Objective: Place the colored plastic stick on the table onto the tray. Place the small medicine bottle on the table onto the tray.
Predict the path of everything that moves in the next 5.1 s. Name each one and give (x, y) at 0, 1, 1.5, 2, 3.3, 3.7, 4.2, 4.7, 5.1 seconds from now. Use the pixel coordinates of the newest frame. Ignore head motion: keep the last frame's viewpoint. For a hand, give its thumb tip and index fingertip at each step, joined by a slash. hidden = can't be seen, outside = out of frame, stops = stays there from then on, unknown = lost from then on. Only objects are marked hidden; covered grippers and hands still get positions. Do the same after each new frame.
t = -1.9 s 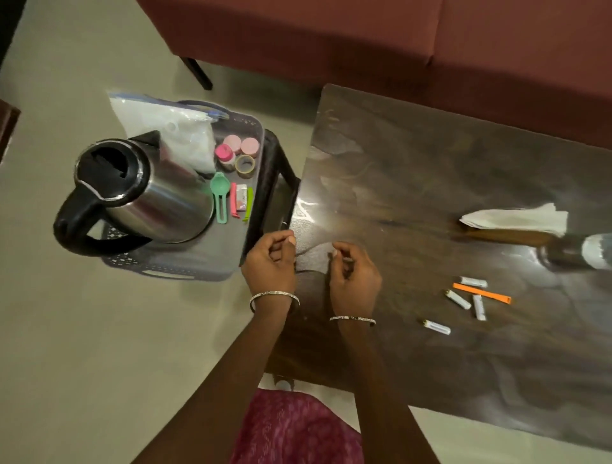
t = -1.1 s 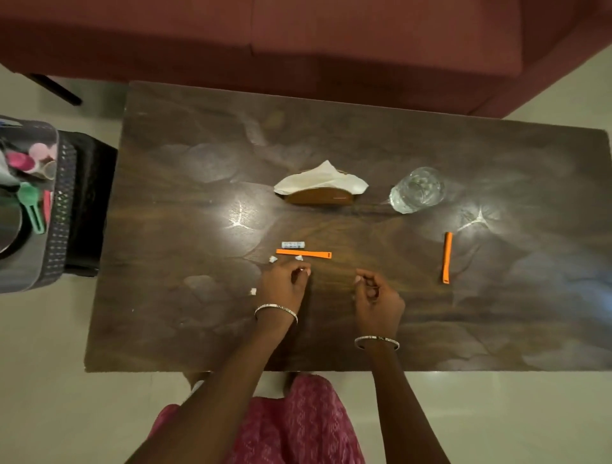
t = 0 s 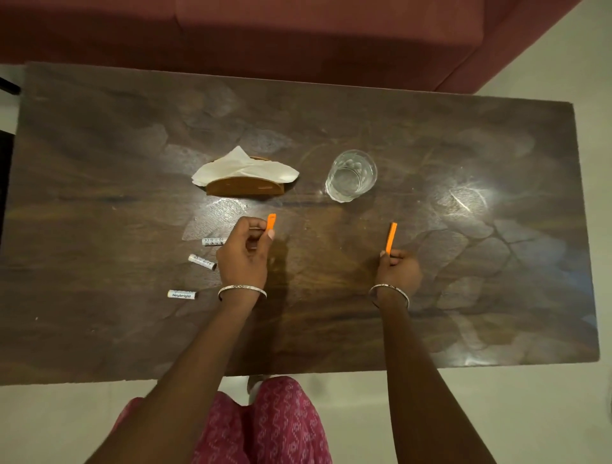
orange plastic clip stick: (270, 228) (28, 295) outside outside outside outside stops
orange plastic clip stick: (390, 243) (25, 278) outside outside outside stops
left hand: (270, 229)/(267, 228) (18, 293)/(22, 277) outside outside outside outside outside (142, 311)/(153, 302) (172, 305)/(174, 286)
right hand: (386, 253)/(389, 254) (47, 276)/(42, 279) outside outside outside outside (85, 299)/(82, 292) (231, 290)/(231, 283) (215, 274)/(228, 268)

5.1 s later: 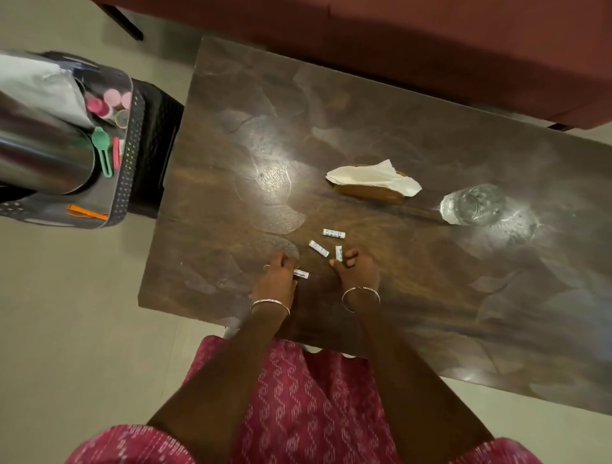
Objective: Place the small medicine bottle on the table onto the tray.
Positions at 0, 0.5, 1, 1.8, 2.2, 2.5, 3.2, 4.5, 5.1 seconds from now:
small white battery: (299, 274) (292, 268) (231, 253) (84, 196) (89, 186) stops
small white battery: (338, 255) (336, 254) (251, 249) (96, 174) (91, 175) (94, 176) stops
left hand: (292, 280)/(293, 263) (287, 275)/(285, 268) (227, 258)/(224, 247) (80, 198)/(79, 191) (79, 180)/(84, 183) (83, 182)/(85, 183) (83, 184)/(82, 178) (146, 213)/(147, 207) (304, 246)/(306, 248)
right hand: (328, 261)/(343, 260) (331, 260)/(341, 261) (247, 256)/(252, 249) (89, 178)/(91, 168) (89, 175)/(88, 172) (90, 175)/(93, 171) (94, 177)/(94, 173) (206, 219)/(198, 212) (357, 244)/(358, 240)

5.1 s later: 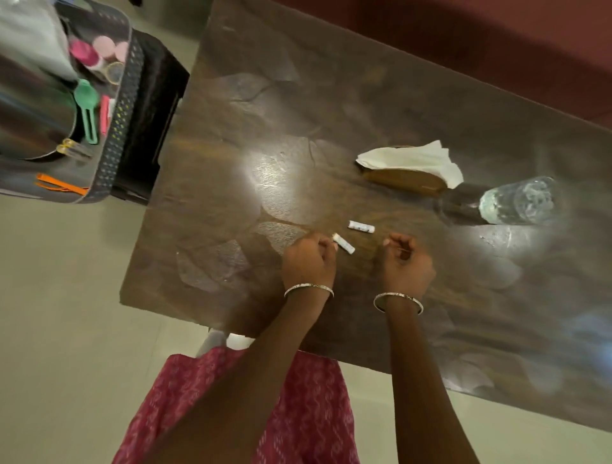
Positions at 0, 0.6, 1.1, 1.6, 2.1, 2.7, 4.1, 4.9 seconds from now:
small white battery: (343, 243) (338, 244) (257, 234) (101, 204) (46, 168) (68, 161) (70, 159) (75, 160)
small white battery: (361, 227) (355, 230) (290, 217) (130, 173) (67, 143) (71, 149) (75, 149) (78, 150)
left hand: (330, 239)/(332, 241) (342, 232)/(338, 247) (262, 235)/(251, 229) (107, 205)/(96, 203) (53, 168)/(39, 163) (63, 162)/(63, 156) (56, 165)/(63, 159) (64, 162)/(70, 160)
right hand: (390, 240)/(390, 235) (355, 218)/(358, 234) (290, 215)/(298, 215) (132, 179)/(131, 166) (74, 149)/(70, 142) (75, 149)/(78, 145) (88, 147)/(87, 140) (90, 145)/(88, 137)

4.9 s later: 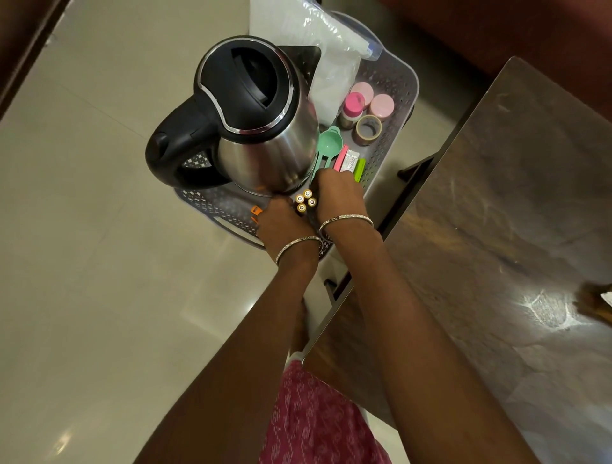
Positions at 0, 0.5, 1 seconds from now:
left hand: (294, 209)/(294, 205) (294, 209)/(293, 203) (291, 242)/(291, 223)
right hand: (324, 198)/(318, 186) (327, 195)/(320, 185) (348, 220)/(344, 202)

